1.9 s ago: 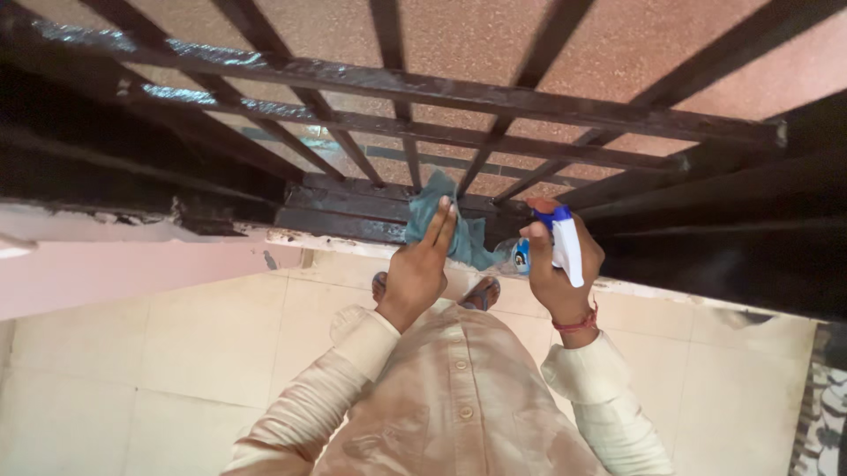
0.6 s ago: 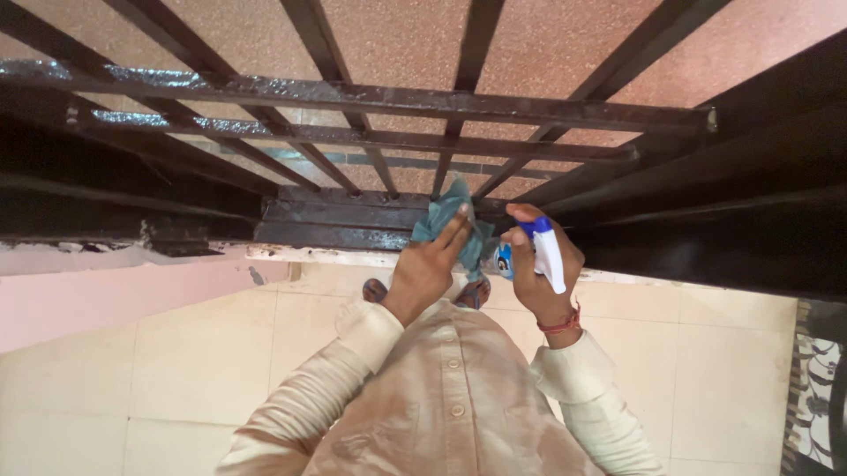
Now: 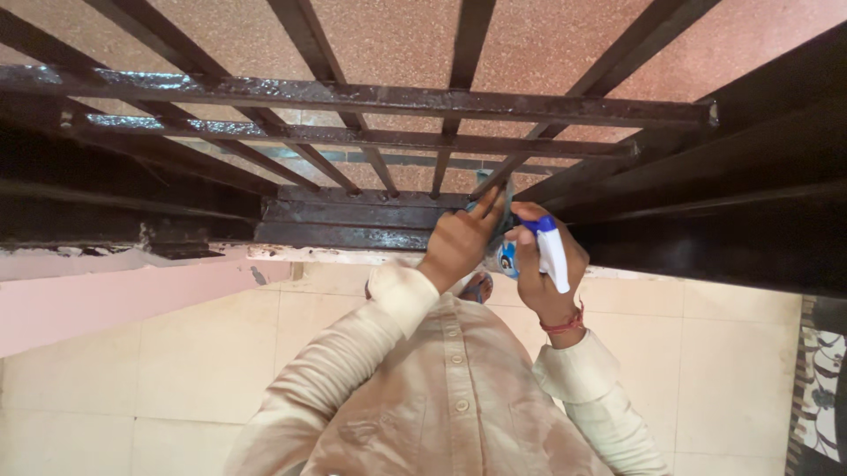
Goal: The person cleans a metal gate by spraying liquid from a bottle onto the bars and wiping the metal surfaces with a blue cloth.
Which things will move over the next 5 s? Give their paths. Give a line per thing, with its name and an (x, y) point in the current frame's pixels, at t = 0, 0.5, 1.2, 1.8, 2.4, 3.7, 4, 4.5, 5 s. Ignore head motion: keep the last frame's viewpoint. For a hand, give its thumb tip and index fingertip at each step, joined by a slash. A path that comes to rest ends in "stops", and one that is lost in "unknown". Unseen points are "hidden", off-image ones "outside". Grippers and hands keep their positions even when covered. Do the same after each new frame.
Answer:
blue cleaning cloth: (490, 205) (498, 200) (476, 215) (443, 232) (450, 219) (389, 240) (392, 226) (381, 235) (360, 238)
left hand: (480, 228)/(500, 199) (485, 224)/(506, 184) (474, 246)/(493, 210) (420, 258)/(443, 209) (431, 246)/(451, 198) (383, 278)/(386, 225) (382, 227)/(383, 181) (369, 276)/(373, 212) (350, 262)/(349, 203)
right hand: (523, 231)/(522, 212) (516, 236)/(518, 218) (516, 233)/(519, 217) (510, 229)/(511, 212) (506, 227)/(508, 208) (504, 221)/(510, 200) stops

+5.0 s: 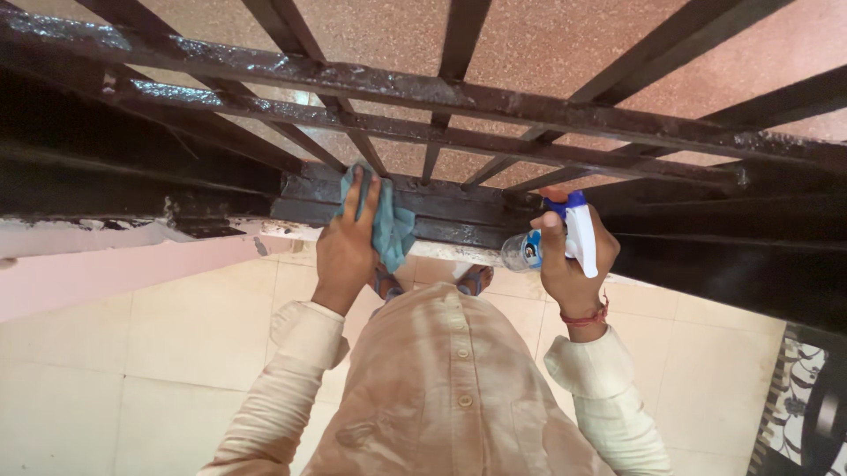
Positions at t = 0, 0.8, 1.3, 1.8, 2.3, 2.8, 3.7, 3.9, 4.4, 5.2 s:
blue cleaning cloth: (381, 216) (337, 221) (343, 203) (354, 210) (500, 230) (508, 226) (493, 227) (480, 225) (474, 226) (529, 270)
spray bottle with white and blue trigger: (551, 243) (546, 246) (550, 249) (553, 251) (548, 312) (511, 296) (378, 264) (383, 267) (396, 273) (481, 258)
left hand: (367, 239)/(372, 178) (330, 251)/(325, 187) (326, 188)/(330, 139) (348, 242)/(344, 198) (482, 263)/(496, 245) (475, 275)/(492, 234) (402, 276)/(392, 250) (401, 273)/(388, 246) (405, 285)/(406, 232) (498, 277)/(488, 240)
right hand: (547, 212)/(549, 192) (544, 212)/(547, 192) (550, 216)/(552, 198) (550, 221)/(551, 200) (542, 285)/(542, 269) (502, 280)/(505, 261) (461, 252)/(488, 218) (445, 248)/(459, 216) (459, 256)/(458, 223) (526, 296)/(528, 283)

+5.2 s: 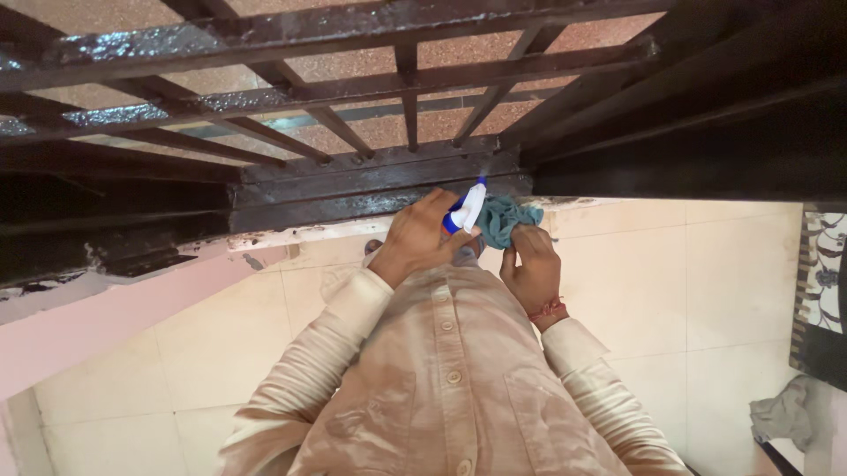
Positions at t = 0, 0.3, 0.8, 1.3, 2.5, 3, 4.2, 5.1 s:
blue cleaning cloth: (507, 219) (504, 215) (464, 181) (471, 151) (465, 175) (397, 167) (485, 184) (467, 183)
spray bottle with white and blue trigger: (455, 219) (456, 219) (363, 248) (339, 258) (319, 257) (333, 248) stops
left hand: (476, 234)/(458, 199) (478, 227)/(456, 184) (388, 248)/(354, 205) (365, 258)/(332, 217) (350, 252)/(308, 205) (364, 241)/(323, 194) (370, 236)/(333, 187) (367, 238)/(332, 188)
right hand: (511, 246)/(510, 232) (506, 243)/(506, 229) (434, 221)/(457, 181) (449, 181)/(465, 172) (466, 217)/(477, 161) (402, 203)/(396, 165) (471, 217)/(484, 181) (457, 205)/(465, 182)

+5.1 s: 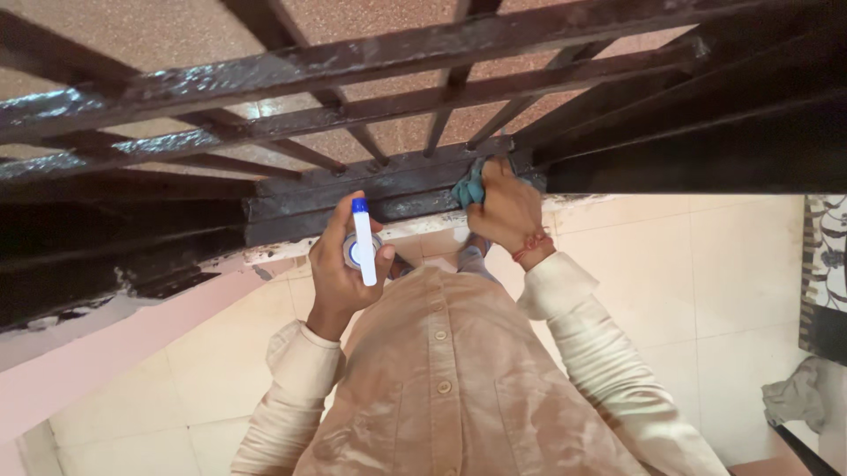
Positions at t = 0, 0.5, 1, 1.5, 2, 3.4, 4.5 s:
blue cleaning cloth: (487, 184) (391, 199) (477, 192) (491, 206) (530, 243) (528, 188) (418, 199)
spray bottle with white and blue trigger: (361, 249) (364, 260) (376, 256) (431, 257) (454, 236) (396, 268) (381, 277)
left hand: (393, 243)/(357, 194) (395, 255)/(359, 207) (406, 252)/(372, 199) (450, 271)/(453, 206) (493, 246)/(473, 213) (415, 276)/(401, 226) (407, 279)/(383, 227)
right hand: (477, 206)/(484, 183) (385, 240)/(377, 213) (484, 215)/(493, 205) (484, 230)/(497, 222) (535, 249)/(545, 251) (499, 217)/(508, 193) (427, 220)/(415, 193)

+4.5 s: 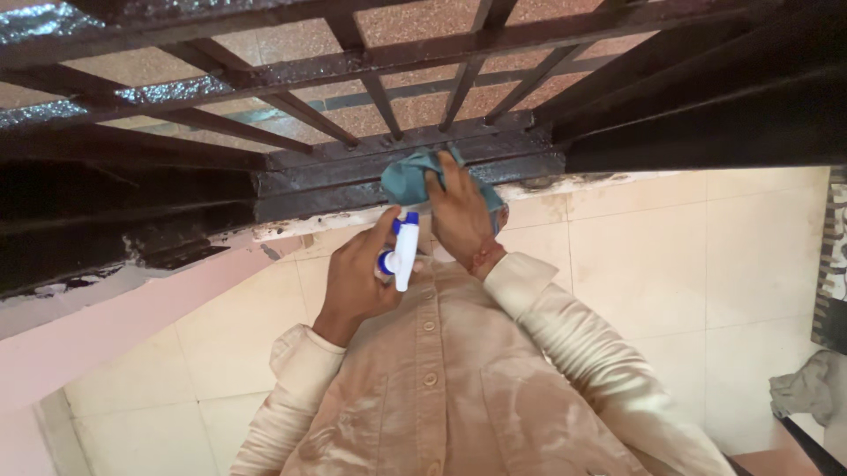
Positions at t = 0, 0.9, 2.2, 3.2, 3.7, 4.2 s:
blue cleaning cloth: (434, 180) (431, 175) (452, 144) (341, 197) (445, 185) (502, 176)
spray bottle with white and blue trigger: (394, 259) (333, 270) (333, 255) (326, 284) (325, 262) (328, 236)
left hand: (421, 262)/(397, 207) (364, 271)/(313, 213) (362, 251)/(315, 203) (346, 261)/(305, 235) (336, 256)/(309, 205) (345, 243)/(318, 197)
right hand: (443, 202)/(431, 174) (409, 219)/(412, 182) (441, 185)/(431, 156) (364, 234)/(326, 200) (445, 205)/(435, 194) (466, 216)/(484, 182)

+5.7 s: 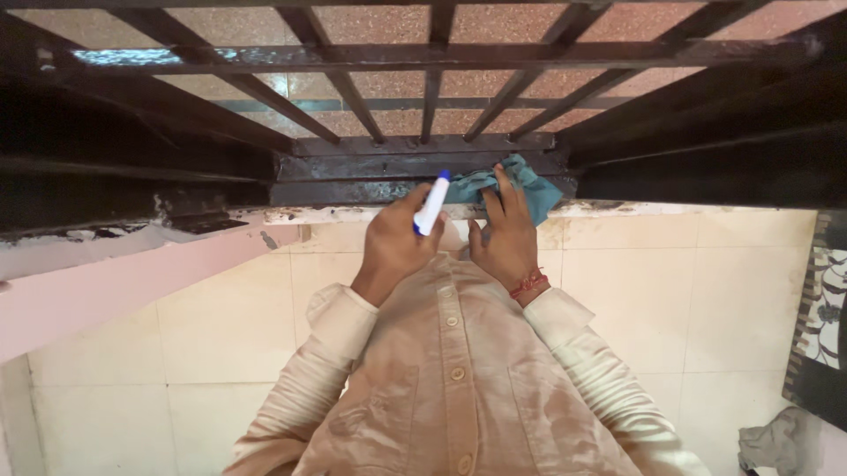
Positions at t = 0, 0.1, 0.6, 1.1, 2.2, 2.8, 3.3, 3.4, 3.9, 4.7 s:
blue cleaning cloth: (510, 189) (513, 188) (508, 189) (498, 187) (508, 153) (506, 151) (506, 168) (508, 165) (498, 174) (480, 165)
spray bottle with white and blue trigger: (427, 216) (441, 215) (483, 208) (492, 205) (426, 217) (414, 214) (416, 211) (414, 210) (403, 211) (377, 226)
left hand: (442, 217)/(433, 193) (453, 216)/(445, 192) (491, 218)/(485, 180) (490, 218)/(496, 177) (439, 223)/(435, 185) (434, 217)/(428, 183) (439, 214)/(426, 177) (438, 210)/(427, 176) (428, 206)/(414, 172) (403, 210)/(393, 177)
right hand: (474, 225)/(484, 192) (474, 226)/(484, 193) (468, 236)/(474, 189) (470, 236)/(472, 186) (488, 170)/(539, 107) (482, 174)/(540, 119) (506, 199)/(541, 130) (493, 198)/(536, 127) (485, 215)/(505, 146) (473, 186)/(490, 118)

